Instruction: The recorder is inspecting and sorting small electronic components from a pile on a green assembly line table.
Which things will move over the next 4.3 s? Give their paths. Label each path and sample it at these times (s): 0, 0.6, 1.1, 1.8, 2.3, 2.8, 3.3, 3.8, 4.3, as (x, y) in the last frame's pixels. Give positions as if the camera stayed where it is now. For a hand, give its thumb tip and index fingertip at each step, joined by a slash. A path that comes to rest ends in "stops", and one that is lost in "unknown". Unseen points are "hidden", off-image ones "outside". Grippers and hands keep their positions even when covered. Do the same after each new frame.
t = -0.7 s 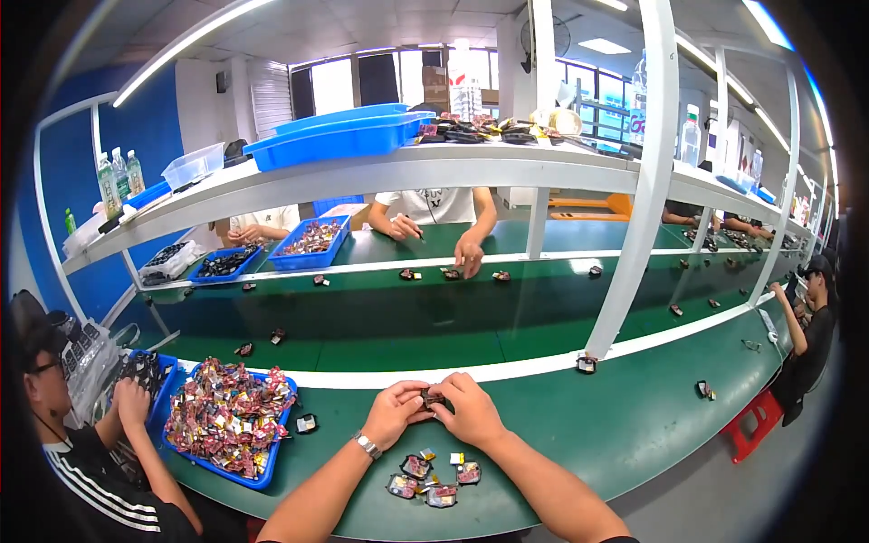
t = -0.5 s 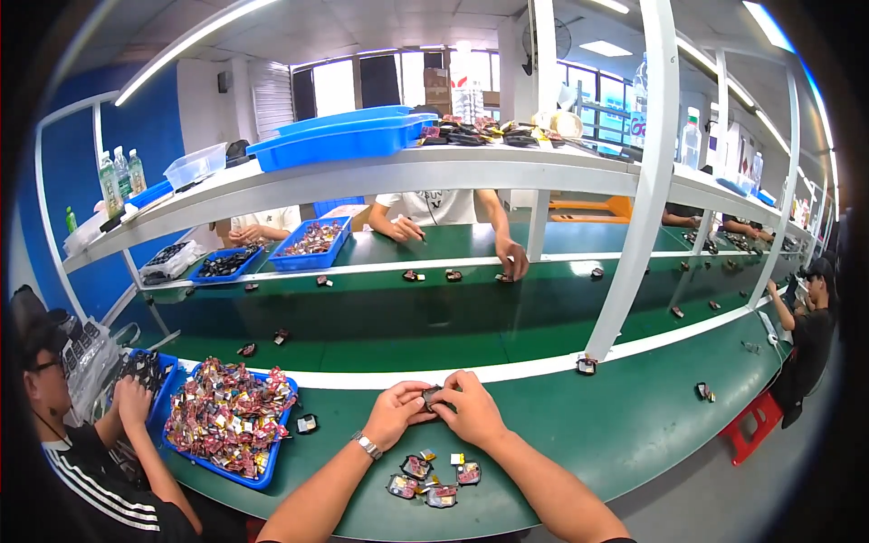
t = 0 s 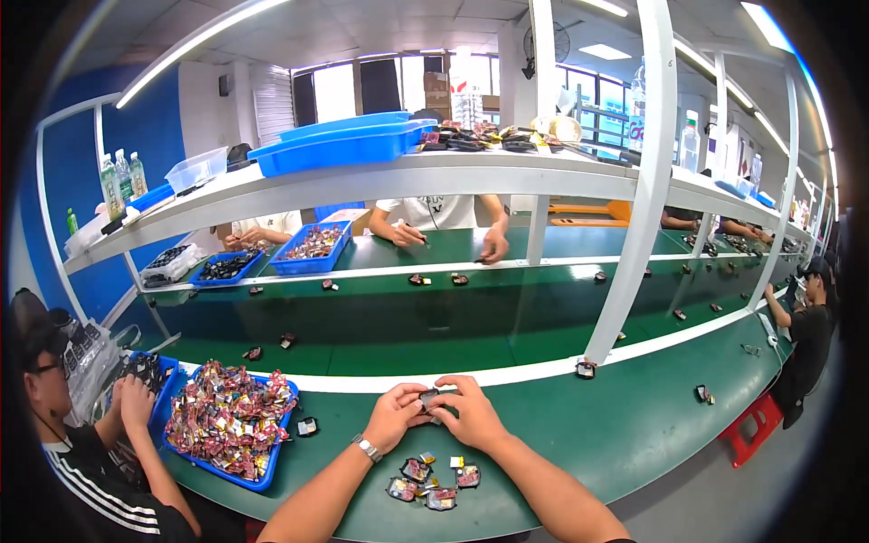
small black electronic module with battery: (433, 400) (437, 401) (434, 399) (440, 403) (441, 403) (481, 386) (551, 374) stops
small black electronic module with battery: (467, 475) (467, 475) (467, 475) (467, 475) (467, 475) (467, 475) (467, 475) (461, 458) (443, 410)
left hand: (421, 402)/(425, 390) (422, 403)/(428, 392) (420, 402)/(424, 391) (423, 403)/(429, 392) (423, 405)/(429, 393) (416, 402)/(423, 391) (423, 400)/(430, 393) (435, 410)/(444, 402) (435, 414)/(439, 392)
right hand: (437, 412)/(435, 405) (434, 412)/(432, 404) (431, 414)/(426, 404) (437, 405)/(439, 392) (437, 401)/(439, 391) (484, 383)/(486, 374) (485, 433)/(493, 424) (470, 452)/(471, 445) (454, 404)/(459, 398)

